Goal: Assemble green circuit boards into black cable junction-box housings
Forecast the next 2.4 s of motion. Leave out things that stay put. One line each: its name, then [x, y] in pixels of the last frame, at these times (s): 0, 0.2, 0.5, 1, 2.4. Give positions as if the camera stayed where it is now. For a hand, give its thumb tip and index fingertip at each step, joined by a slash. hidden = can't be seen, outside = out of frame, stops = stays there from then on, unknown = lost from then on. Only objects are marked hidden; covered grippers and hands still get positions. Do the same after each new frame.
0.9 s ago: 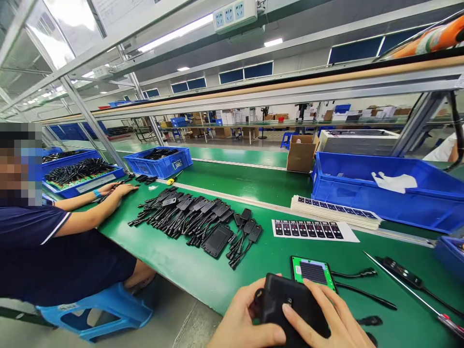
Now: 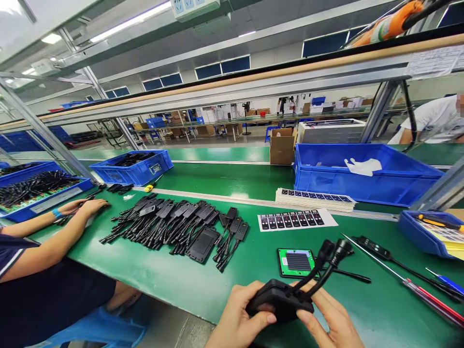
black housing with green circuit board and cables: [281, 301] [281, 305] [279, 312] [282, 313] [283, 333]
black plastic housing cover: [279, 294] [279, 298] [276, 306] [280, 304] [281, 325]
left hand: [278, 320]/[274, 302] [284, 319]/[277, 299] [283, 329]/[274, 301] [282, 335]/[276, 298] [282, 339]/[281, 316]
right hand: [298, 310]/[290, 287] [295, 320]/[290, 282] [280, 318]/[275, 293] [287, 318]/[286, 303] outside/[288, 325]

